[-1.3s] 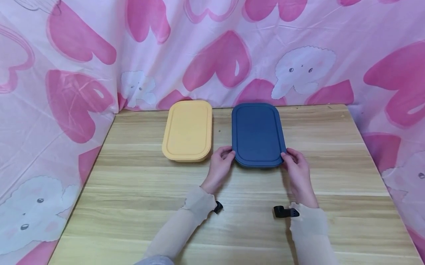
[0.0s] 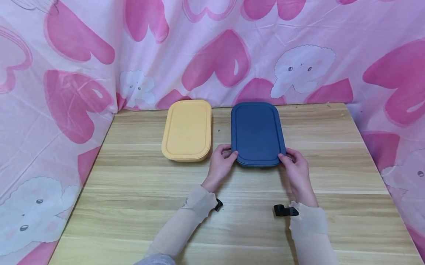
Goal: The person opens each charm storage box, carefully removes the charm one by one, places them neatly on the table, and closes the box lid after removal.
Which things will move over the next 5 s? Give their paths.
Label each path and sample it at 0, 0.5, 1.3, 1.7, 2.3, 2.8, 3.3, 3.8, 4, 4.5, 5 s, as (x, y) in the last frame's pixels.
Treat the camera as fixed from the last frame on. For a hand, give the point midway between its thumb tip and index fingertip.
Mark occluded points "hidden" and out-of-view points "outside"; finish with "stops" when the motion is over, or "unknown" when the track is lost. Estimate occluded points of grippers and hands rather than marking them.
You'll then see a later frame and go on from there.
dark blue box lid: (257, 133) (257, 133) (257, 133) (258, 133) (258, 133) (258, 132) (258, 132) (259, 131) (260, 130) (263, 130) (267, 125)
right hand: (285, 152) (285, 152) (283, 153) (284, 152) (282, 151) (280, 153) (275, 154) (264, 155) (266, 155) (273, 152) (287, 146)

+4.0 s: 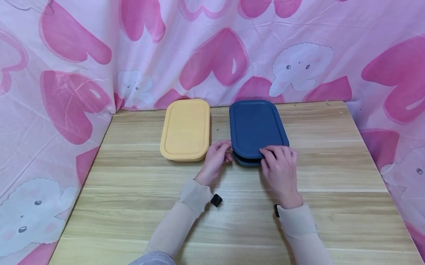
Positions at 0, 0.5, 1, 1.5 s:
dark blue box lid: (258, 130) (261, 129) (265, 124) (274, 116)
right hand: (264, 154) (271, 151) (285, 145) (297, 142)

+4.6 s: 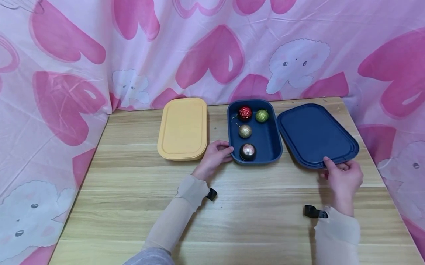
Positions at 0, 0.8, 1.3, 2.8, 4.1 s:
dark blue box lid: (317, 135) (311, 137) (310, 136) (306, 135) (304, 135)
left hand: (233, 147) (233, 147) (233, 147) (233, 147) (199, 145)
right hand: (336, 158) (330, 163) (332, 163) (322, 162) (256, 149)

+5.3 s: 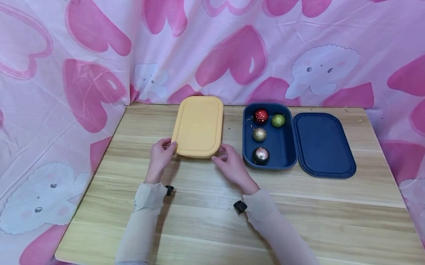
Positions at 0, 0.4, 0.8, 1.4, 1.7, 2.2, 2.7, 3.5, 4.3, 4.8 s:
yellow box lid: (198, 125) (198, 125) (198, 125) (198, 125) (198, 125) (198, 124) (198, 124) (196, 123) (187, 123) (170, 123)
left hand: (174, 141) (175, 141) (175, 142) (176, 141) (174, 140) (174, 138) (173, 138) (172, 138) (163, 140) (145, 143)

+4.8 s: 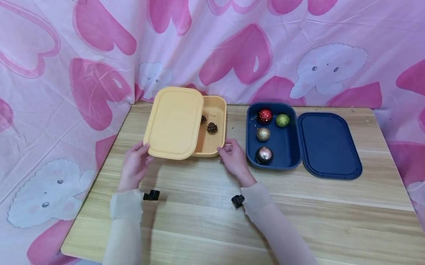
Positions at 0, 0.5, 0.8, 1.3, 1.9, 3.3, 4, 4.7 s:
yellow box lid: (174, 122) (151, 121) (145, 120) (135, 121) (137, 121) (156, 127) stops
left hand: (149, 141) (127, 144) (122, 145) (114, 144) (119, 144) (155, 151) (159, 154) (163, 155)

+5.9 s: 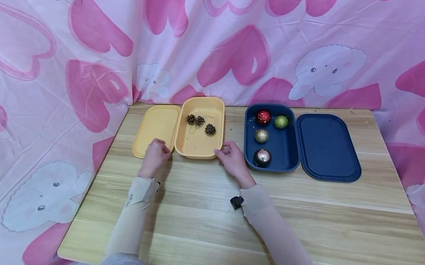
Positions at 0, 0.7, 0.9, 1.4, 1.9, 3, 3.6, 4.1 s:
left hand: (168, 155) (169, 156) (169, 155) (171, 147) (174, 138) (176, 139) stops
right hand: (218, 148) (218, 147) (218, 147) (218, 147) (218, 149) (212, 134) (208, 134) (209, 132)

